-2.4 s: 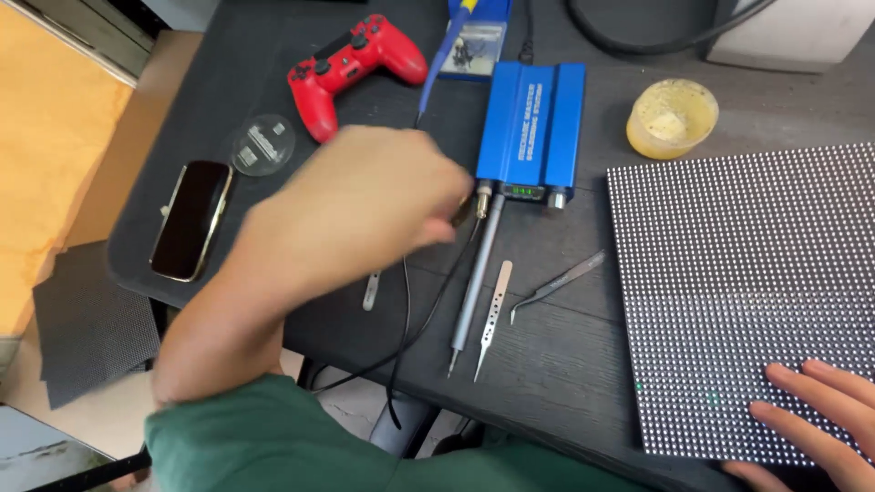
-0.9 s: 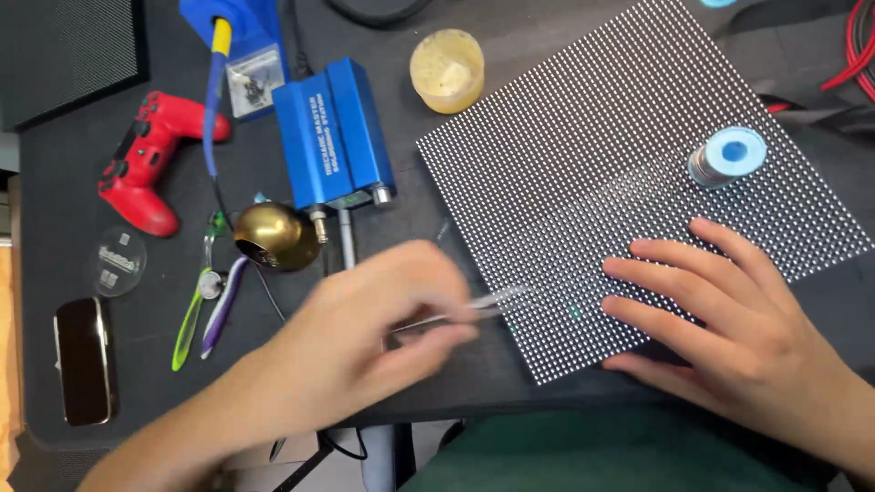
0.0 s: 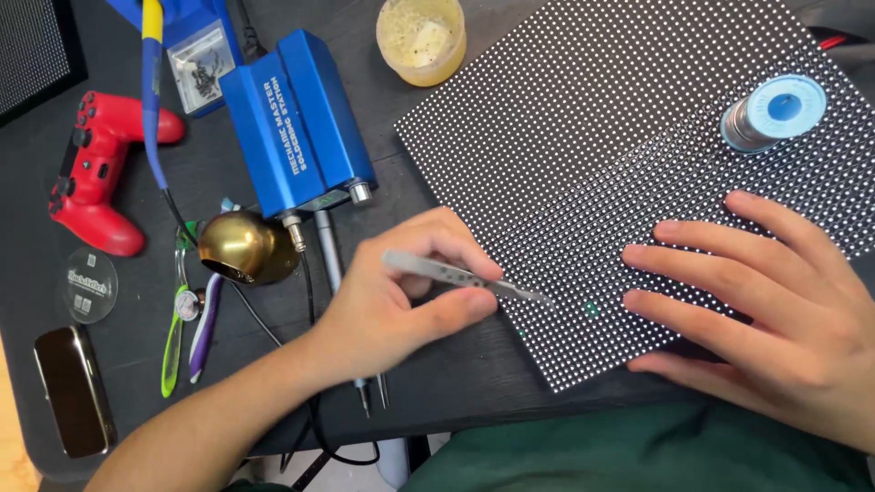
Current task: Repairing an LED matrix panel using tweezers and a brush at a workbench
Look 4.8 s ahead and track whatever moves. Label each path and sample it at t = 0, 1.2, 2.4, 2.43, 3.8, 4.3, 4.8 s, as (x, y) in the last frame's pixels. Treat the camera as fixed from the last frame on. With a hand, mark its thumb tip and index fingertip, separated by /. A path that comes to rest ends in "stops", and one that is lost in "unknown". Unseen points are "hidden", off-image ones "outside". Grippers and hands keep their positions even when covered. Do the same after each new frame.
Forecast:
flat steel tweezers with perforated grip: (465, 279) (481, 331) stops
left hand: (491, 300)/(498, 275) (508, 329)/(505, 324) stops
right hand: (626, 357)/(632, 300) (648, 363)/(651, 304) (651, 357)/(648, 300) stops

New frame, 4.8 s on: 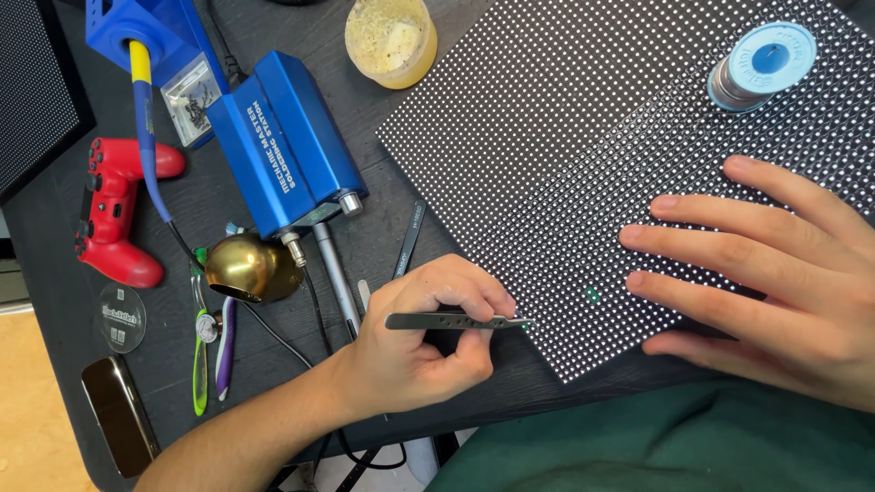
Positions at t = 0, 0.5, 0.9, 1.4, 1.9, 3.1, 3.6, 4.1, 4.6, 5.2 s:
flat steel tweezers with perforated grip: (458, 321) (459, 325) (457, 326) (458, 328) (456, 326) (458, 331) (455, 332) (454, 335) (457, 340) (453, 334)

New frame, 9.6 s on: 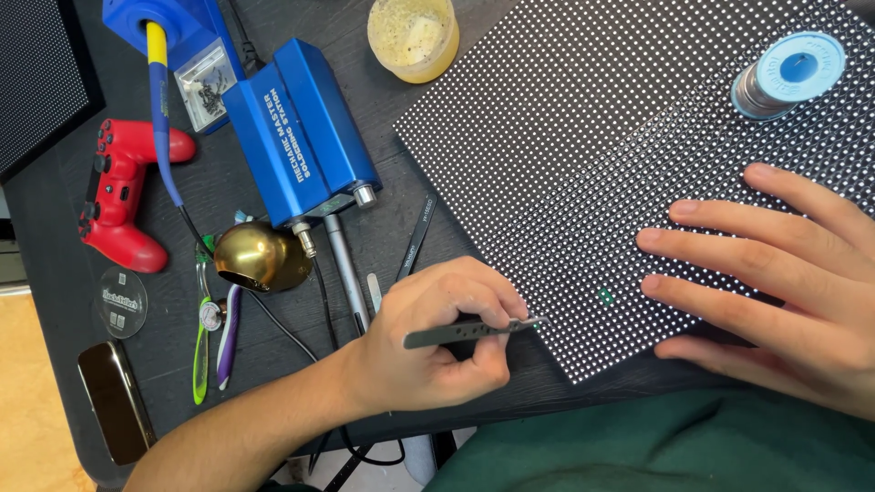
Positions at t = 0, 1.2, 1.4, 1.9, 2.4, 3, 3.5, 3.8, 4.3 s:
flat steel tweezers with perforated grip: (473, 331) (461, 315) (453, 289) (431, 307) (449, 318) stops
left hand: (503, 329)/(499, 325) (497, 313)/(489, 301) (489, 308)/(492, 271) (437, 333)/(426, 319) (449, 337)/(434, 323) (451, 341)/(444, 313) stops
right hand: (654, 343)/(645, 282) (655, 346)/(647, 284) (647, 342)/(637, 285) (603, 347)/(597, 292) (583, 349)/(584, 295) (576, 349)/(585, 292) (575, 349)/(589, 295) (575, 348)/(591, 295) (576, 348)/(585, 288)

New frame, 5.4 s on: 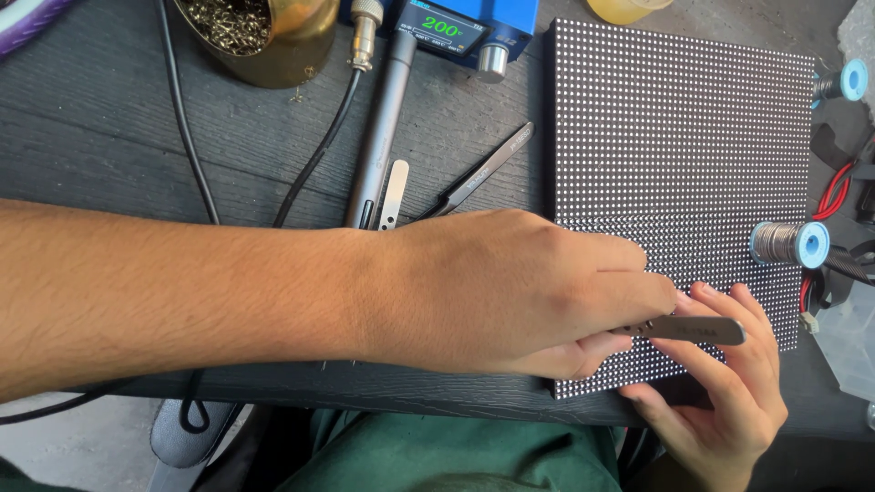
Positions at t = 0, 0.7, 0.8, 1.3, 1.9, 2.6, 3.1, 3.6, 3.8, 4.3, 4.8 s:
flat steel tweezers with perforated grip: (662, 328) (663, 308) (659, 293) (629, 288) (631, 299) (635, 295) (630, 294) (631, 297) (633, 297) stops
left hand: (614, 342)/(662, 316) (616, 336)/(628, 307) (612, 322)/(608, 302) (574, 307)/(594, 291) (567, 311)/(652, 296) (578, 301)/(607, 303) (576, 304)/(607, 301) (573, 303)/(609, 305) (574, 301)/(605, 302) (574, 307)/(601, 306) (582, 307)/(613, 305)
right hand: (629, 388)/(662, 339) (625, 392)/(663, 335) (623, 401)/(663, 339) (615, 380)/(630, 359) (600, 355)/(601, 337) (601, 339)/(615, 356) (596, 345)/(610, 343) (591, 343)/(613, 343) (593, 343)/(611, 343) (595, 345)/(609, 342) (600, 351)/(614, 345)

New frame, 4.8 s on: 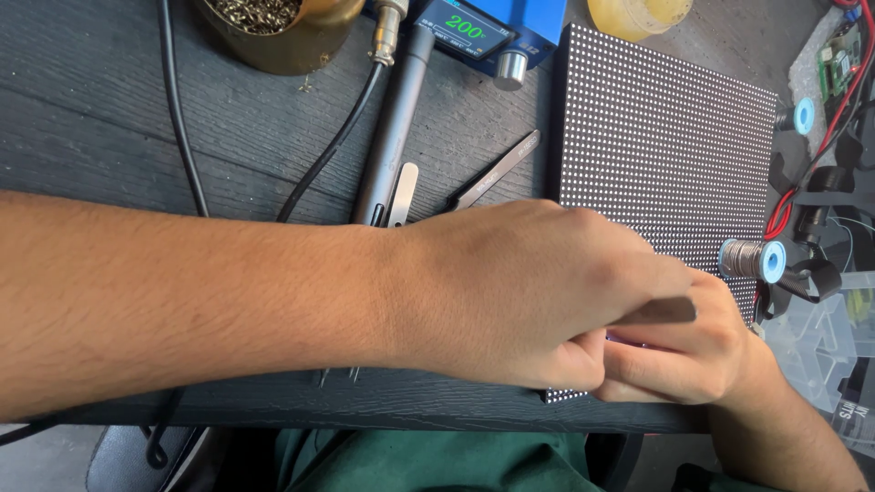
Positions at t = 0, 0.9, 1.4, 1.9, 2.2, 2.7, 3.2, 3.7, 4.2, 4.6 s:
left hand: (591, 323)/(620, 322) (588, 323)/(617, 320) (592, 324)/(625, 324) (589, 329)/(618, 326) (591, 329)/(616, 321) (589, 322)/(625, 318) (596, 321)/(634, 319) (595, 322)/(639, 319) (589, 319)/(631, 322) (590, 326)/(633, 326)

